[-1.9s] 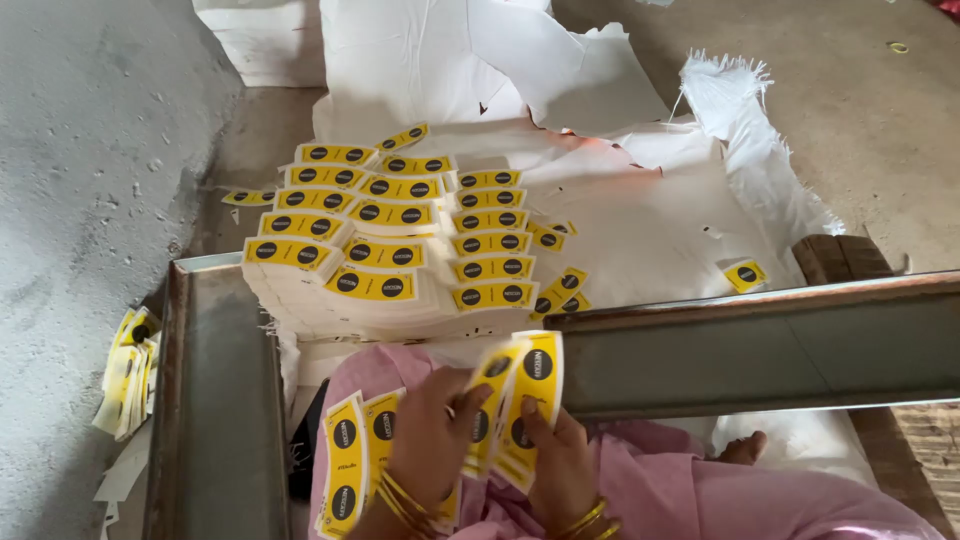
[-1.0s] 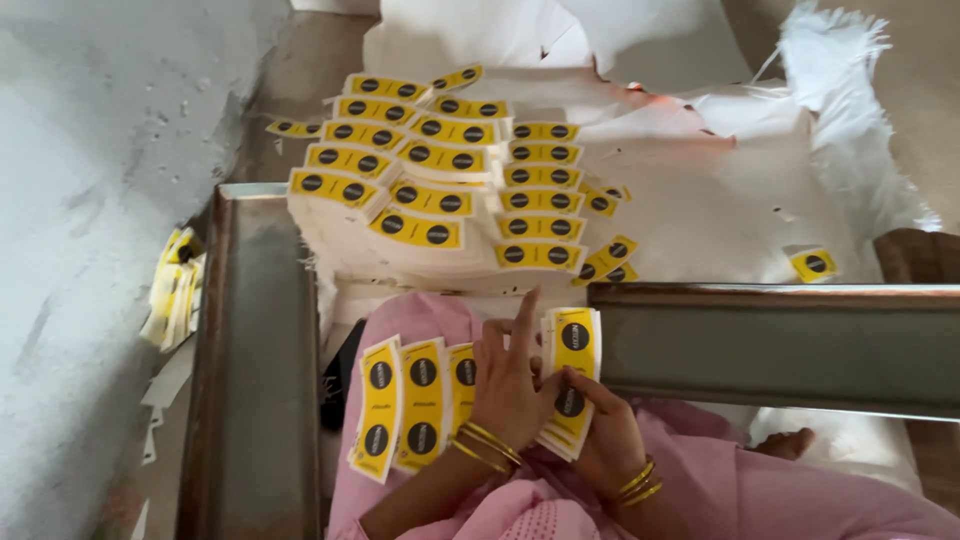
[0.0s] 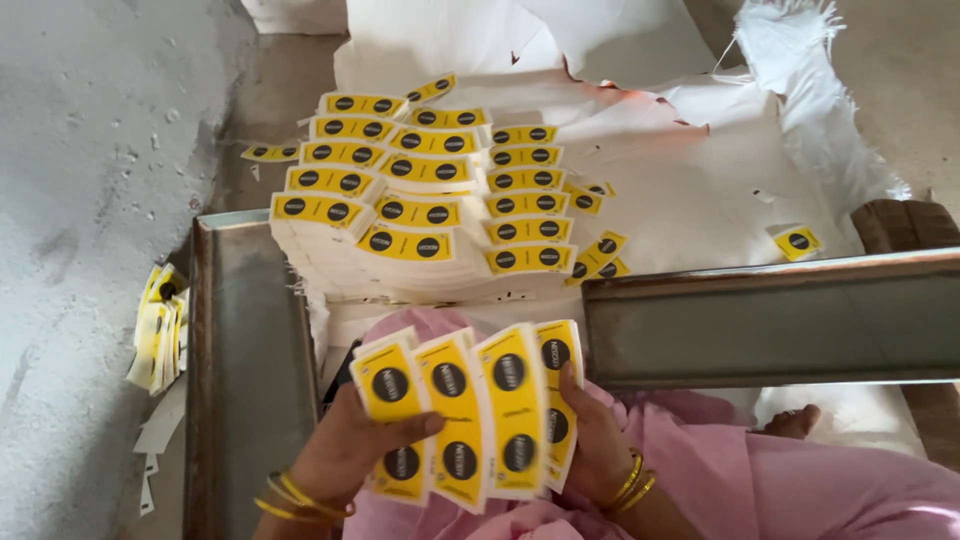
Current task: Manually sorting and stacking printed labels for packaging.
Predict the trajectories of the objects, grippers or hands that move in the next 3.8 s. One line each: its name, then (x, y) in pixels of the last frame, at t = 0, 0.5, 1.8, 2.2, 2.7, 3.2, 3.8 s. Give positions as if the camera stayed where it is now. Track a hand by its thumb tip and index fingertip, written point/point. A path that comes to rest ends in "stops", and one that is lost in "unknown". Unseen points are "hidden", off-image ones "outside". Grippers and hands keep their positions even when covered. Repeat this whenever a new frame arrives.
bundle of yellow printed labels: (468, 415) (555, 376) (557, 376) (526, 394) (524, 396) (383, 398) (399, 387)
left hand: (439, 422)/(446, 382) (527, 415)/(525, 386) (522, 384)/(504, 364) (490, 376)/(494, 366) (511, 388)/(479, 315) (343, 426)/(339, 370) (338, 431)/(329, 392)
right hand: (565, 365)/(515, 369) (555, 385)/(553, 364) (539, 400)/(535, 389) (557, 377)/(537, 363) (525, 414)/(530, 390) (407, 399)/(392, 376) (417, 406)/(395, 362)

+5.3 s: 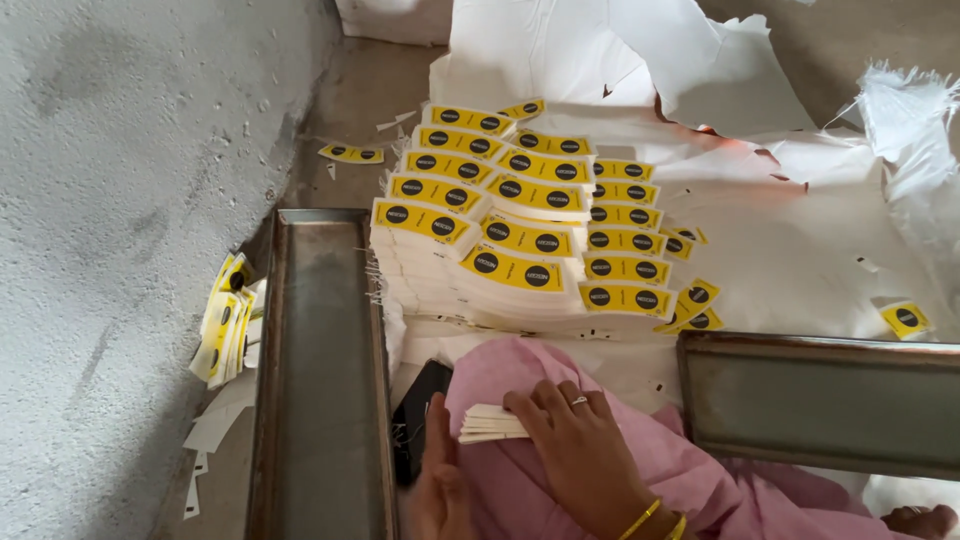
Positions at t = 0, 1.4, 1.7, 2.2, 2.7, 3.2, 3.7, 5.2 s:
bundle of yellow printed labels: (502, 423) (514, 418) (510, 421) (671, 365) (682, 368) (694, 354) (680, 354) (672, 348)
left hand: (469, 469)/(466, 437) (471, 431)/(491, 393) (462, 425)/(487, 398) (615, 332)/(610, 270) (657, 371)/(660, 354) (624, 390)/(622, 387) (644, 361)/(648, 319) (536, 229)/(539, 155)
right hand: (533, 435)/(512, 401) (513, 433)/(524, 409) (512, 437)/(522, 411) (678, 370)/(668, 343) (682, 367)/(688, 366) (685, 353)/(691, 350) (666, 350)/(674, 335) (694, 351)/(714, 324)

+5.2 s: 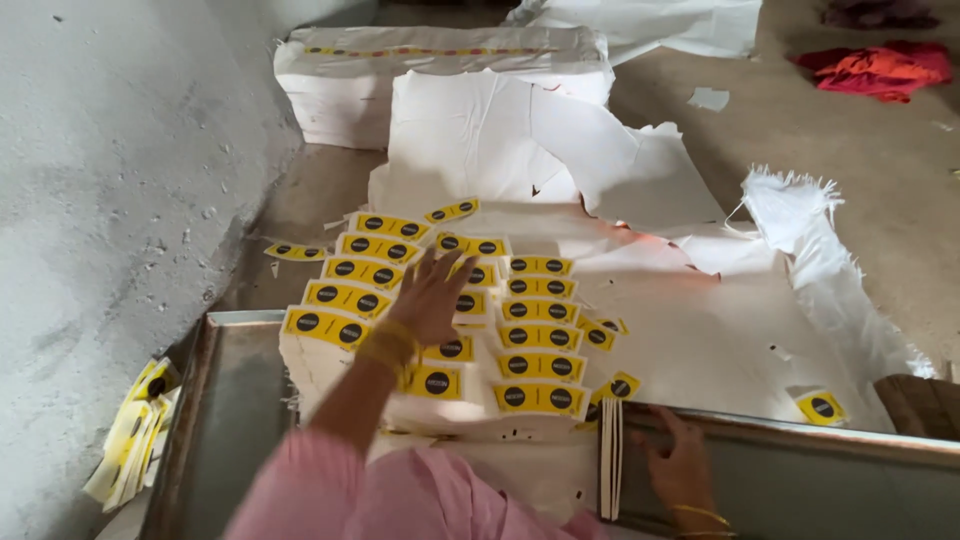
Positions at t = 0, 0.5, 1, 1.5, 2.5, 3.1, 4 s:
bundle of yellow printed labels: (468, 261) (460, 256) (440, 262) (434, 247) (564, 453) (623, 461) (566, 447)
left hand: (461, 321)/(458, 250) (424, 330)/(502, 254) (390, 226)/(378, 180) (401, 263)/(403, 232) (563, 430)/(575, 425) (594, 454)/(602, 432) (468, 419)/(470, 393)
right hand: (638, 436)/(655, 406) (590, 390)/(595, 362) (446, 270)/(460, 261) (434, 258)/(456, 232) (590, 424)/(594, 426) (640, 458)/(632, 452) (641, 452)/(645, 472)

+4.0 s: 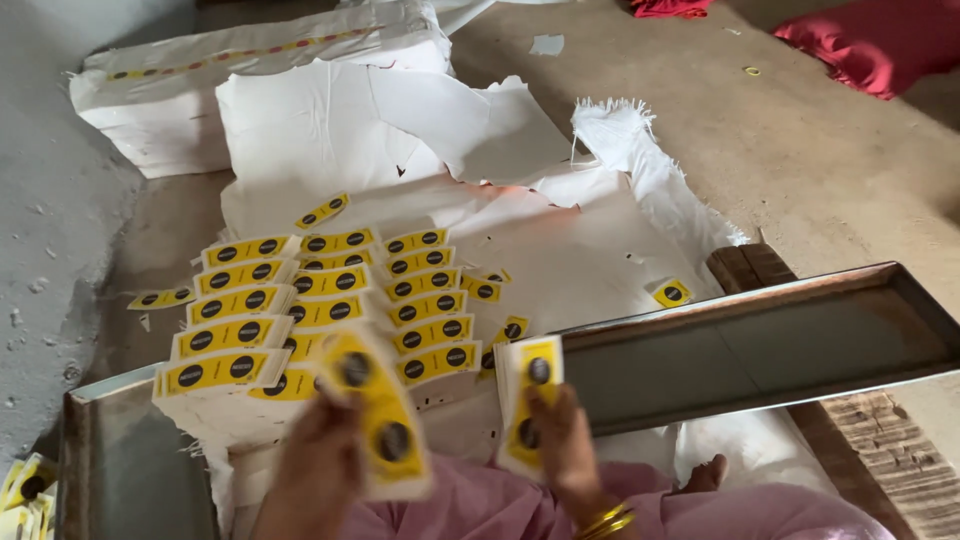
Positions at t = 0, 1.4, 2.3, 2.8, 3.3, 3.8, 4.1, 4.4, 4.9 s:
bundle of yellow printed labels: (450, 413) (299, 528) (340, 524) (377, 447) (528, 396) (527, 376) (529, 395) (543, 400) (543, 400)
left hand: (357, 415)/(356, 390) outside/(247, 519) outside/(284, 494) (303, 488)/(302, 431) (481, 423)/(478, 379) (547, 448)/(531, 382) (455, 388)/(427, 341) (226, 359)/(194, 344) (351, 391)/(355, 375)
right hand: (531, 394)/(541, 411) outside/(306, 498) (391, 465)/(357, 457) (389, 468)/(399, 427) (521, 392)/(542, 381) (541, 368)/(537, 365) (542, 365)/(548, 352) (508, 332)/(507, 321) (294, 227)/(324, 220)

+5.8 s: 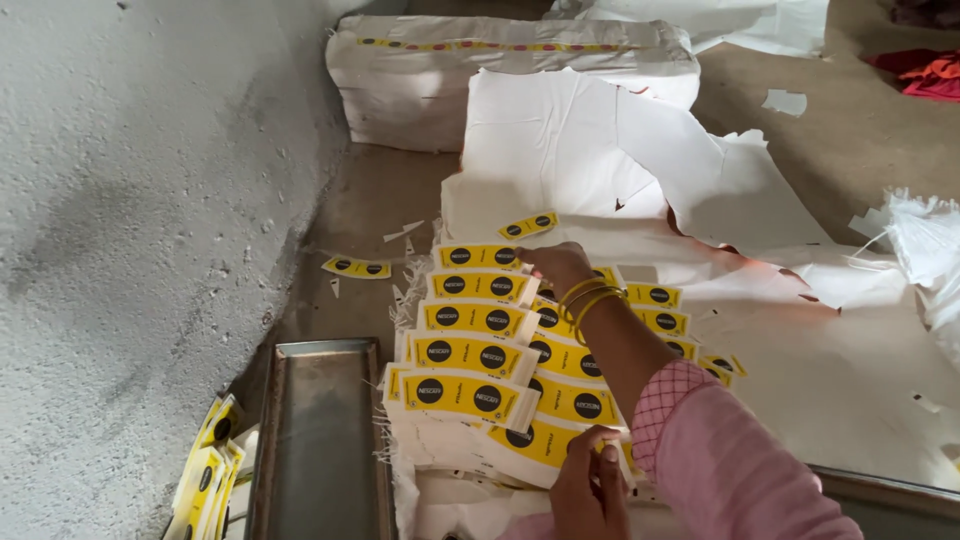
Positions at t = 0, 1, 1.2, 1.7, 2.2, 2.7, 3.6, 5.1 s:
joined strip of yellow label stacks: (468, 337) (464, 346) (465, 352) (555, 472) outside outside outside outside
small stack of yellow labels: (482, 256) (472, 258) (477, 255) (679, 431) outside outside outside outside
left hand: (607, 448)/(612, 432) (609, 441)/(617, 430) (612, 453)/(619, 440) (466, 504)/(468, 491) outside outside outside outside
right hand: (518, 253)/(536, 269) (508, 262)/(507, 255) (506, 276)/(512, 263) (681, 492)/(681, 454) outside outside outside outside

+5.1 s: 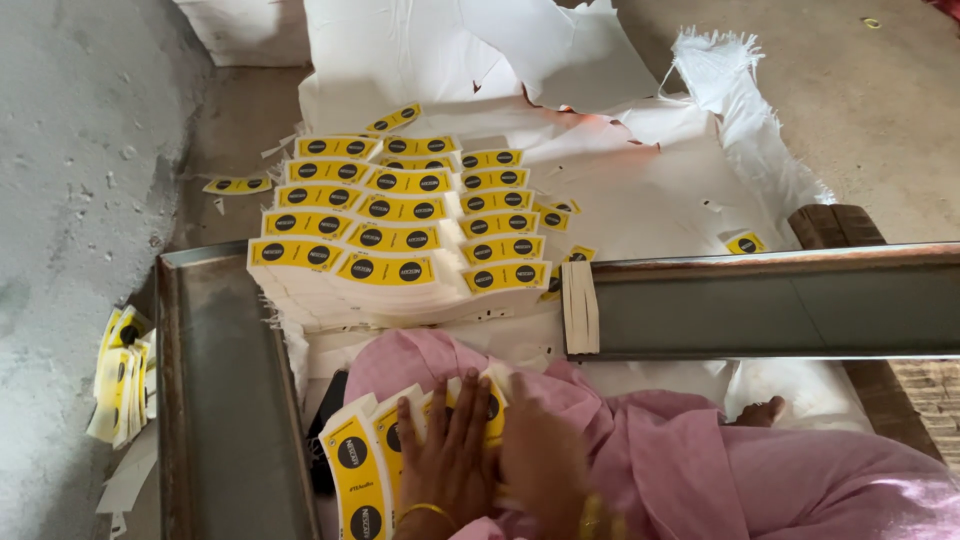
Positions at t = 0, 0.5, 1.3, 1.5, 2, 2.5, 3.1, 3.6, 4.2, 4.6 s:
joined strip of yellow label stacks: (417, 457) (426, 456) (433, 449) (437, 448) (431, 449) (432, 442) (436, 442) (440, 449) (446, 435) (448, 447)
small stack of yellow labels: (502, 413) (536, 423) (552, 420) (669, 379) (646, 299) (600, 301) stops
left hand: (495, 447)/(480, 381) (500, 445)/(486, 381) (506, 437)/(496, 377) (507, 441)/(501, 381) (505, 438)/(497, 380) (505, 431)/(494, 376) (508, 433)/(497, 375) (359, 448)/(370, 443) (409, 451)/(391, 426) (404, 459)/(404, 445)
right hand: (518, 413)/(527, 380) (527, 402)/(531, 412) (554, 390)/(546, 405) (687, 370)/(688, 357) (651, 275)/(670, 285) (594, 294)/(607, 303) (570, 387)/(566, 374) (502, 425)/(490, 419) (492, 438)/(499, 434) (509, 423)/(499, 408)

